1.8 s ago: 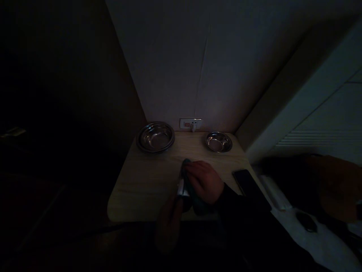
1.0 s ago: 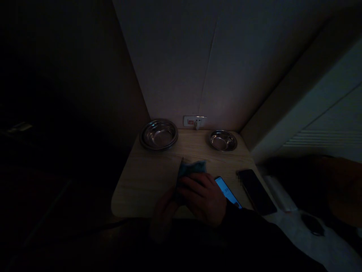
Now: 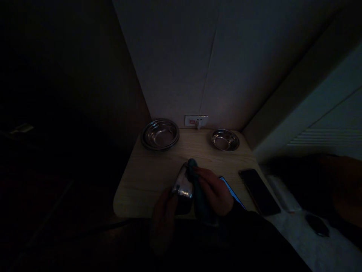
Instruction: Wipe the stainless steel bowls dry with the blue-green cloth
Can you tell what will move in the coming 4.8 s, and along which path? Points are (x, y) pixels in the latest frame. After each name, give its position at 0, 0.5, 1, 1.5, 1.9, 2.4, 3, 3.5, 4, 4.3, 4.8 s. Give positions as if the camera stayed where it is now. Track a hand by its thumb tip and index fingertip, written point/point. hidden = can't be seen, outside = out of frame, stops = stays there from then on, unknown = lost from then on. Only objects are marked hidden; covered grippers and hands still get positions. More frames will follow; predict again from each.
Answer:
stainless steel bowl: (183, 188) (183, 184) (180, 184) (183, 186) (180, 190) (181, 189) (183, 184) (182, 181) (184, 182) (185, 180) (188, 181)
blue-green cloth: (199, 193) (196, 189) (193, 171) (191, 180) (190, 171) (191, 170) (201, 184) (197, 185) (196, 180) stops
left hand: (174, 193)/(174, 188) (178, 188)/(182, 188) (178, 191)/(182, 191) (181, 192)/(185, 190) (182, 192)/(185, 192) (182, 194)/(186, 193) (175, 193)/(175, 189) (177, 185)/(180, 185) (181, 184)/(185, 186) (181, 184)/(184, 187) (183, 186)/(187, 189)
right hand: (200, 179)/(191, 172) (197, 188)/(187, 179) (192, 190)/(182, 183) (190, 183)/(181, 177) (189, 184)/(181, 178) (189, 190)/(180, 184) (198, 165)/(191, 164) (198, 173)/(189, 168) (196, 182)/(186, 177) stops

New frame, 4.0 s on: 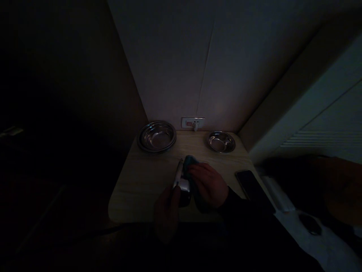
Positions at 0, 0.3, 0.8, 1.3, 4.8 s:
blue-green cloth: (193, 184) (195, 184) (196, 184) (189, 176) (198, 180)
left hand: (178, 188)/(182, 190) (178, 187)/(182, 190) (181, 189)/(184, 192) (177, 189)/(180, 191) (167, 181)/(174, 176)
right hand: (193, 186)/(183, 181) (194, 186)/(184, 181) (195, 183)/(185, 179) (188, 186)/(179, 181) (198, 176)/(189, 170)

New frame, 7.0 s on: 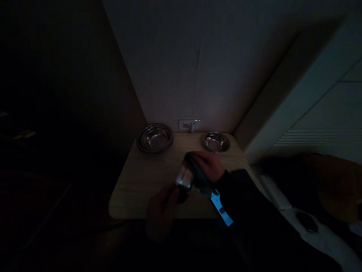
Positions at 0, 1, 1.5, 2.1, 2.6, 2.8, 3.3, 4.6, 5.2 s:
stainless steel bowl: (184, 180) (173, 179) (171, 179) (178, 180) (175, 180) (174, 186) (174, 187) (170, 185) (169, 180)
blue-green cloth: (199, 173) (190, 185) (183, 178) (188, 183) (184, 179) (178, 171) (178, 171) (174, 166) (189, 178)
left hand: (175, 186)/(178, 186) (169, 188)/(169, 184) (171, 185)/(174, 182) (176, 191)/(180, 190) (174, 191)/(178, 191) (175, 192)/(179, 192) (178, 189)/(181, 188) (174, 189)/(176, 190) (166, 192)/(167, 188)
right hand: (193, 158)/(187, 156) (191, 171)/(184, 164) (184, 187)/(176, 180) (185, 178)/(176, 172) (183, 178)/(174, 175) (179, 182)/(170, 179) (178, 182)/(171, 178) (171, 182)/(165, 179) (186, 161)/(181, 160)

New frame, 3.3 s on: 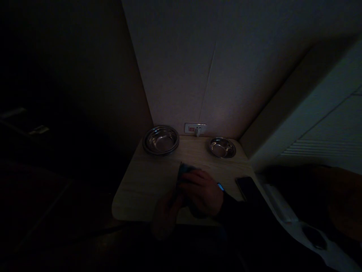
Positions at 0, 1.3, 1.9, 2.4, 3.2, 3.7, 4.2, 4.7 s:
stainless steel bowl: (180, 190) (176, 188) (174, 183) (170, 184) (173, 185) (176, 185) stops
blue-green cloth: (184, 175) (181, 168) (194, 182) (192, 191) (186, 188) (186, 176) (192, 190) (187, 180)
left hand: (184, 193)/(186, 191) (180, 192)/(182, 193) (172, 195)/(172, 191) (166, 189)/(167, 188) (171, 190)/(173, 193) (176, 192)/(180, 197) stops
right hand: (185, 185)/(177, 181) (178, 185)/(171, 181) (192, 164)/(186, 162) (192, 173)/(187, 169) (185, 181)/(177, 177) (188, 185)/(180, 182) (189, 183)/(181, 181) (190, 189)/(181, 187)

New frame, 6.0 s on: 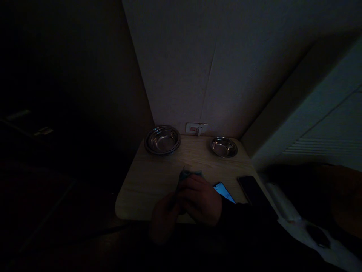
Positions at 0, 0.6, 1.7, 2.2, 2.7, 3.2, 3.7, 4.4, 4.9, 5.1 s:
stainless steel bowl: (182, 184) (179, 188) (176, 185) (172, 179) (176, 180) (174, 178) (174, 179) (171, 176) (174, 178) (173, 178)
blue-green cloth: (189, 176) (185, 173) (198, 192) (184, 171) (185, 173) (181, 169) (182, 171) (179, 167) stops
left hand: (183, 193)/(186, 195) (182, 194)/(184, 198) (169, 187)/(170, 186) (174, 189)/(174, 186) (177, 191)/(179, 189) (176, 191)/(179, 189) (175, 188)/(178, 188) (173, 184)/(174, 183) (176, 184)/(178, 183) (177, 184)/(179, 184)
right hand: (181, 185)/(177, 186) (181, 182)/(178, 183) (198, 173)/(195, 171) (184, 189)/(178, 184) (183, 183)/(176, 181) (181, 183)/(174, 182) (185, 184)/(177, 182) (181, 183)/(173, 180) stops

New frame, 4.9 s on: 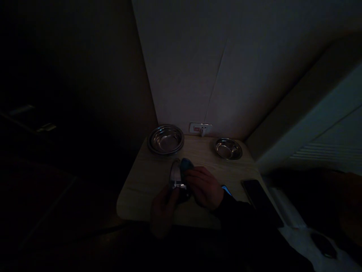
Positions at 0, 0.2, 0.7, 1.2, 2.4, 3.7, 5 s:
stainless steel bowl: (178, 181) (176, 181) (177, 181) (180, 180) (180, 189) (178, 181) (176, 188)
blue-green cloth: (186, 169) (184, 169) (187, 170) (189, 169) (184, 167) (202, 190) (190, 175)
left hand: (180, 188)/(181, 186) (181, 188)/(182, 188) (181, 190)/(182, 188) (181, 189)/(183, 189) (185, 195)/(187, 194) (174, 199)/(173, 191) (179, 193)/(181, 195)
right hand: (184, 186)/(177, 184) (186, 187)/(179, 185) (190, 189)/(183, 186) (189, 187)/(180, 184) (183, 184)/(177, 183) (207, 169)/(201, 164) (190, 187)/(182, 181)

